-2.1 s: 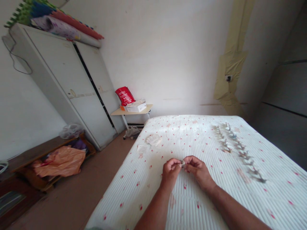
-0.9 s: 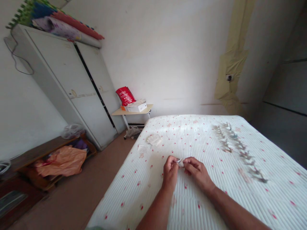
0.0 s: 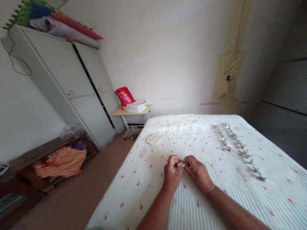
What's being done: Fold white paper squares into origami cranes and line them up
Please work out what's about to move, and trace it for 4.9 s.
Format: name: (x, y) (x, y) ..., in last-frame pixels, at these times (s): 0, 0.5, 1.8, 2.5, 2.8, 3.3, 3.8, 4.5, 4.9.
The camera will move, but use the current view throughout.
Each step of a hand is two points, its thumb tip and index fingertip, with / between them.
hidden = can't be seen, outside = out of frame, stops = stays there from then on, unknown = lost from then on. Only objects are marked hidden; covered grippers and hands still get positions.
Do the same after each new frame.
partly folded white origami paper: (181, 164) (182, 165) (185, 170) (181, 166) (181, 166) (180, 166) (180, 167) stops
left hand: (178, 168)/(180, 161) (178, 168)/(181, 162) (180, 170)/(184, 168) (178, 166)/(180, 165) (179, 165)/(179, 165) (181, 166)/(179, 167) (181, 168)/(181, 168) (180, 163)/(182, 162) (183, 167)/(184, 162)

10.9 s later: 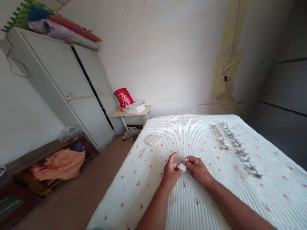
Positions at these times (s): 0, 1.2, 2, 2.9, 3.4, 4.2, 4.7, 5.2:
left hand: (184, 171)/(177, 153) (185, 171)/(178, 155) (184, 170)/(178, 155) (181, 177)/(182, 180) (182, 178)/(184, 179) (181, 180)/(185, 178) (180, 180)/(185, 178) (173, 181)/(178, 178)
right hand: (183, 161)/(186, 167) (184, 159)/(187, 165) (184, 163)/(185, 162) (193, 170)/(188, 173) (190, 171)/(187, 172) (191, 168)/(189, 168) (189, 172)/(185, 175) (189, 174)/(184, 176)

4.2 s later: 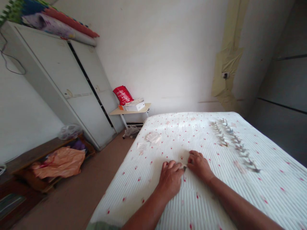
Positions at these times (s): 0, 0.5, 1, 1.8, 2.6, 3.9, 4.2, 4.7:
left hand: (181, 175)/(186, 174) (180, 176)/(185, 173) (173, 177)/(179, 174) (177, 171)/(184, 168) (182, 172)/(184, 169) (182, 172)/(185, 167) (183, 172)/(185, 168) (183, 169)/(184, 167)
right hand: (191, 164)/(189, 164) (189, 168)/(185, 171) (189, 169)/(185, 172) (192, 167)/(190, 171) (193, 171)/(187, 173) (188, 171)/(188, 172) (188, 169)/(188, 173) (188, 165)/(189, 170)

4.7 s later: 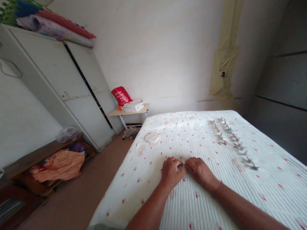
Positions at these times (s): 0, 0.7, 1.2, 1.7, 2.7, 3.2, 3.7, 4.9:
partly folded white origami paper: (183, 167) (183, 162) (177, 158) (179, 158) (177, 159) (178, 159) (180, 160) (181, 160)
left hand: (183, 169)/(183, 167) (179, 164)/(181, 163) (176, 159)/(177, 154) (177, 160)/(179, 154) (176, 160)/(178, 155) (176, 160)/(179, 154) (178, 159)/(180, 156) (181, 163)/(183, 157)
right hand: (187, 164)/(188, 169) (191, 164)/(187, 164) (184, 164)/(181, 158) (184, 161)/(181, 160) (184, 162)/(181, 162) (184, 161)/(181, 161) (183, 160)/(182, 160) (184, 160)/(184, 163)

